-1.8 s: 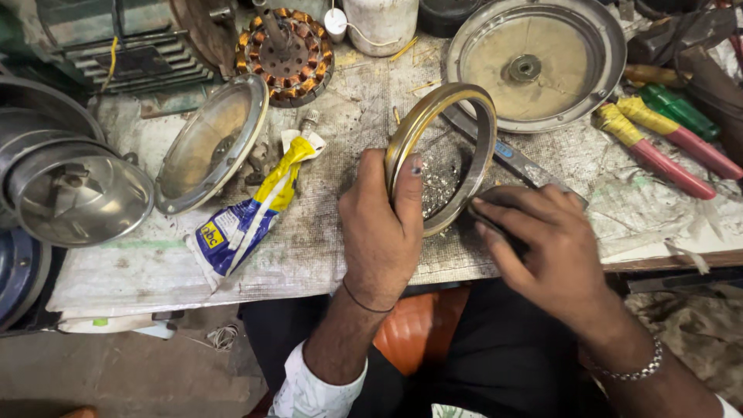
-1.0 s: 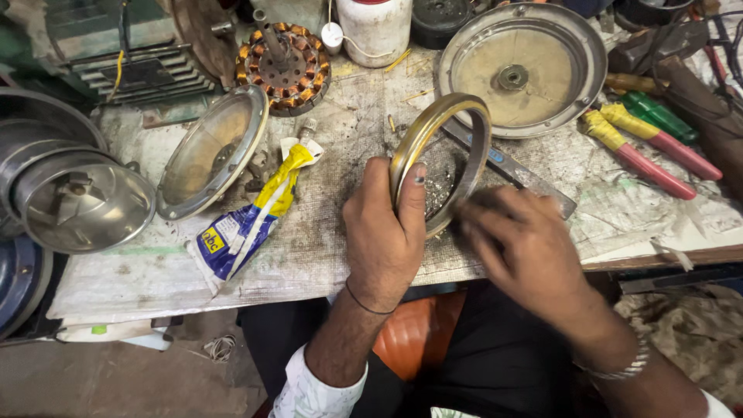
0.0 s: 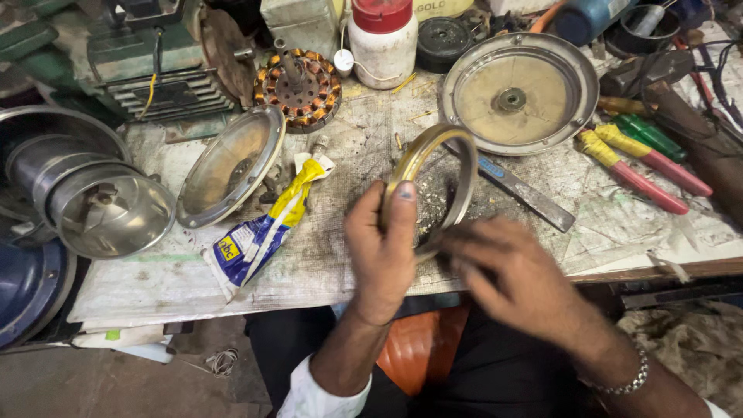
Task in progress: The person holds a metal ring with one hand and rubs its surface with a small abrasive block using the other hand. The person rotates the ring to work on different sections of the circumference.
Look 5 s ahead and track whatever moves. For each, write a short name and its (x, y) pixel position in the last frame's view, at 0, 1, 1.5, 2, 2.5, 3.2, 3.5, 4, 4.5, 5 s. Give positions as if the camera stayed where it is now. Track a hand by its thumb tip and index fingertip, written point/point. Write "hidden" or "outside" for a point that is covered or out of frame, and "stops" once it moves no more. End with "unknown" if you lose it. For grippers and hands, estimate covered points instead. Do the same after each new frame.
gold-rimmed metal ring: (430, 190) (438, 188) (438, 187) (441, 188) (440, 186) (446, 187) (445, 187) (446, 189) (432, 207) (459, 196)
small dark abrasive block: (437, 245) (468, 219) (471, 213) (450, 237) (452, 237) (450, 236) (456, 229) (451, 233) (444, 232) (465, 243)
left hand: (406, 190)/(408, 217) (420, 192)/(411, 226) (416, 187)/(413, 219) (420, 188)/(415, 220) (419, 187)/(410, 219) (426, 190)/(413, 218) (425, 192)/(410, 220) (423, 193)/(410, 223) (412, 197)/(415, 220) (453, 208)/(431, 233)
right hand: (455, 269)/(437, 240) (469, 255)/(468, 215) (477, 234)/(478, 203) (450, 270)/(449, 240) (454, 277)/(440, 242) (457, 267)/(449, 237) (464, 253)/(456, 223) (457, 269)/(450, 245) (447, 271)/(444, 236) (461, 273)/(461, 255)

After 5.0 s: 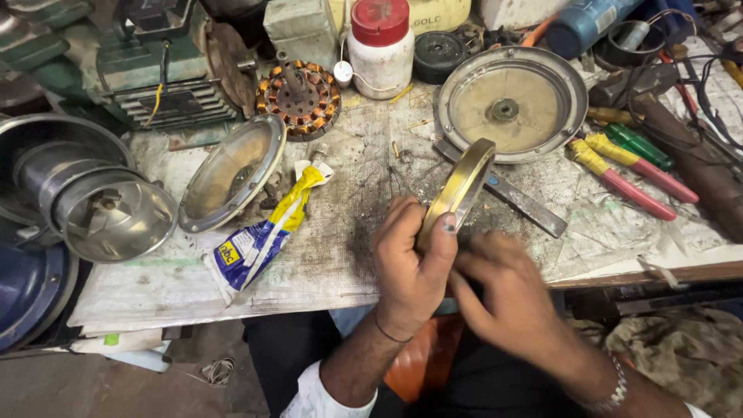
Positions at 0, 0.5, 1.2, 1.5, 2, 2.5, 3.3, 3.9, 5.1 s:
gold-rimmed metal ring: (456, 202) (443, 193) (439, 204) (420, 205) (427, 199) stops
small dark abrasive block: (462, 250) (447, 237) (442, 232) (441, 232) (433, 253) (436, 255) (439, 240) (435, 251) (447, 226)
left hand: (450, 214)/(429, 239) (417, 205)/(417, 217) (401, 197)/(408, 215) (383, 187)/(396, 209) (406, 217)/(384, 191) (407, 217)/(388, 189) (401, 212)/(391, 186) (404, 211)/(387, 185) (406, 209)/(403, 192)
right hand: (458, 279)/(459, 261) (452, 271)/(451, 249) (449, 267)/(445, 237) (444, 271)/(440, 237) (443, 280)/(433, 264) (448, 279)/(434, 263) (456, 260)/(450, 251) (443, 281)/(430, 256) (457, 265)/(455, 245)

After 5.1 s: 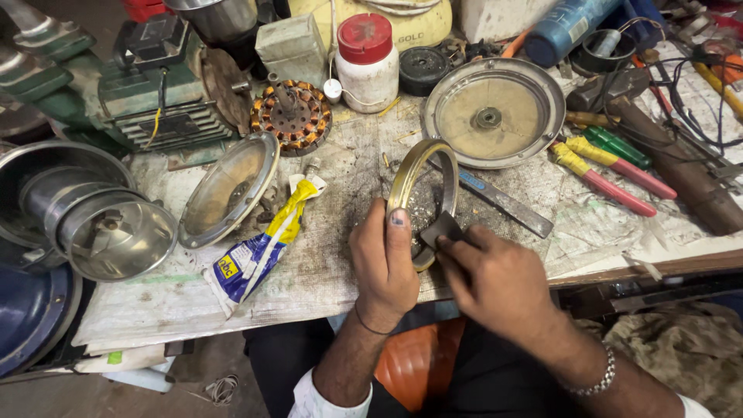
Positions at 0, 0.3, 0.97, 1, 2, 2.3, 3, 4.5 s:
gold-rimmed metal ring: (421, 206) (422, 205) (426, 205) (425, 206) (425, 205) (426, 205) (408, 220) (426, 208)
small dark abrasive block: (441, 232) (449, 217) (434, 254) (430, 257) (443, 229) (446, 237) (428, 247) (428, 258)
left hand: (399, 217)/(396, 201) (401, 219)/(391, 197) (405, 224)/(393, 199) (405, 224)/(394, 199) (408, 217)/(406, 212) (407, 226)/(386, 201) (359, 206)/(380, 213) (398, 224)/(404, 225)
right hand: (453, 271)/(450, 250) (455, 253)/(454, 232) (445, 274)/(443, 263) (440, 280)/(434, 270) (454, 257)/(461, 251) (459, 268)/(460, 253) (436, 282)/(430, 256) (437, 288)/(433, 280)

